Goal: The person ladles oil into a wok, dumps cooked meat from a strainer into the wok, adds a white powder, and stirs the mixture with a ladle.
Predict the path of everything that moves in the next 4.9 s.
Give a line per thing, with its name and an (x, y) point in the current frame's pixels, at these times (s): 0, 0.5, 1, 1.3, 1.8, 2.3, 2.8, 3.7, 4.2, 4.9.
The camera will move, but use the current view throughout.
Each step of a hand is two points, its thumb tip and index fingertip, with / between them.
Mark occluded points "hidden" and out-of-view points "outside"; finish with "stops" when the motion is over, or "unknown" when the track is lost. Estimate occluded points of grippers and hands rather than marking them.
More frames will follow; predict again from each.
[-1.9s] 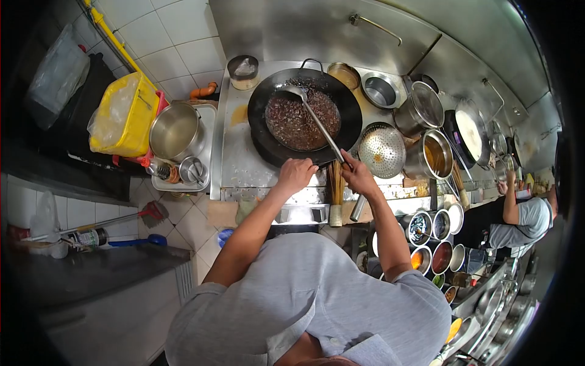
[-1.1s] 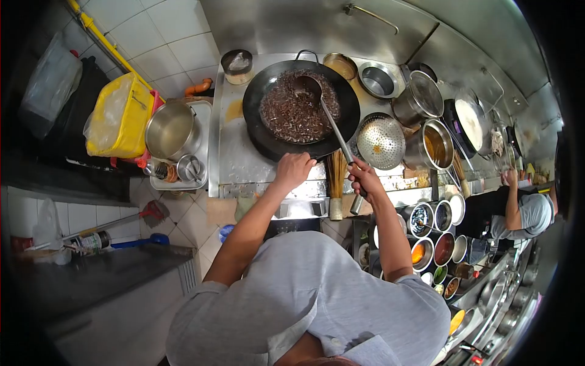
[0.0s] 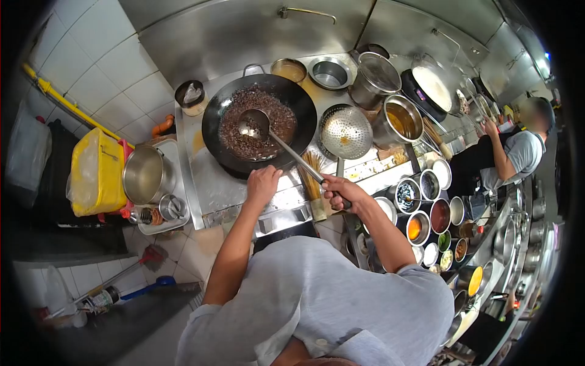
long-handled metal ladle: (290, 151) (282, 127) (282, 133) (283, 150) (288, 138) (279, 117) (279, 154) (298, 121) (285, 147) (280, 129)
right hand: (324, 186)/(320, 176) (305, 168)/(305, 150) (307, 173)/(306, 153) (328, 198)/(321, 175) (322, 169)/(319, 165) (306, 159)/(307, 139) (326, 200)/(322, 178) (316, 164)/(319, 143) (324, 198)/(322, 178) (308, 173)/(311, 158)

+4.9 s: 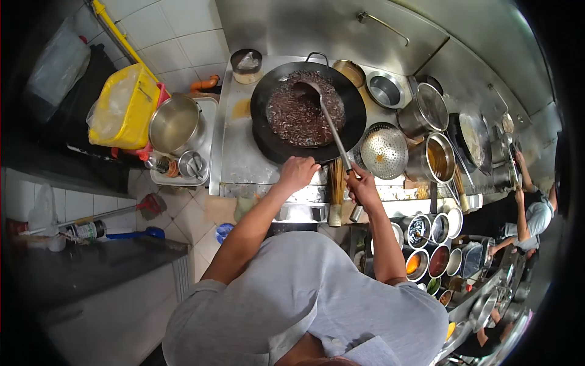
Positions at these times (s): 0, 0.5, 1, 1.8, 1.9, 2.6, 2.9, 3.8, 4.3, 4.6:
long-handled metal ladle: (332, 126) (321, 117) (321, 129) (341, 149) (339, 139) (339, 140) (339, 145) (331, 152) (332, 146) (328, 126)
right hand: (345, 177)/(350, 164) (339, 158)/(342, 143) (347, 178)/(348, 155) (360, 189)/(358, 181) (356, 180)/(354, 173) (345, 187)/(348, 173) (359, 202)/(362, 184) (350, 218)/(354, 194) (359, 185)/(361, 189) (349, 174)/(351, 177)

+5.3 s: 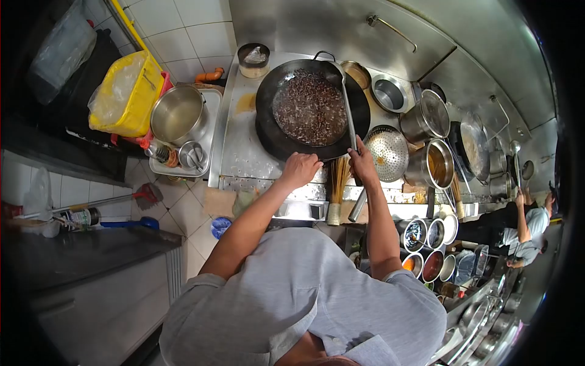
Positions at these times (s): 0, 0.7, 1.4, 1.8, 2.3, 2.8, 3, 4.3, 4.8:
long-handled metal ladle: (349, 114) (337, 155) (348, 121) (334, 132) (341, 150) (346, 118) (342, 108) (342, 150) (349, 123)
right hand: (350, 151)/(357, 136) (356, 203)/(357, 182) (350, 168)/(359, 149) (344, 183)/(349, 161) (358, 188)/(355, 177) (351, 162)/(356, 144) (345, 147)/(352, 129) (360, 189)/(355, 178) (356, 169)/(362, 152)

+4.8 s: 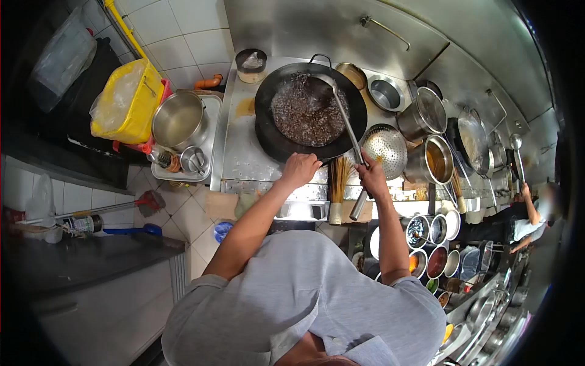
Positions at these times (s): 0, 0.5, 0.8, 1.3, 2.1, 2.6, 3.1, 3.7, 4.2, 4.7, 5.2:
long-handled metal ladle: (346, 122) (341, 150) (337, 154) (338, 139) (337, 127) (337, 149) (342, 139) (333, 113) (334, 147) (342, 140) (355, 132)
right hand: (355, 166)/(360, 150) (348, 198)/(354, 180) (357, 214)/(360, 194) (355, 177)/(351, 171) (349, 164)/(350, 152) (362, 204)/(362, 184) (361, 173)/(357, 169) (344, 153)/(348, 140) (360, 200)/(361, 183) (360, 175)/(357, 171) (360, 181)/(367, 168)

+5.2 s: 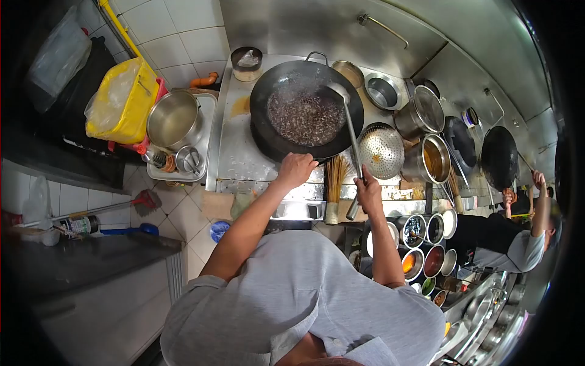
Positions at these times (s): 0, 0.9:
long-handled metal ladle: (352, 132) (336, 146)
right hand: (357, 181)/(364, 168) (354, 180)/(349, 177)

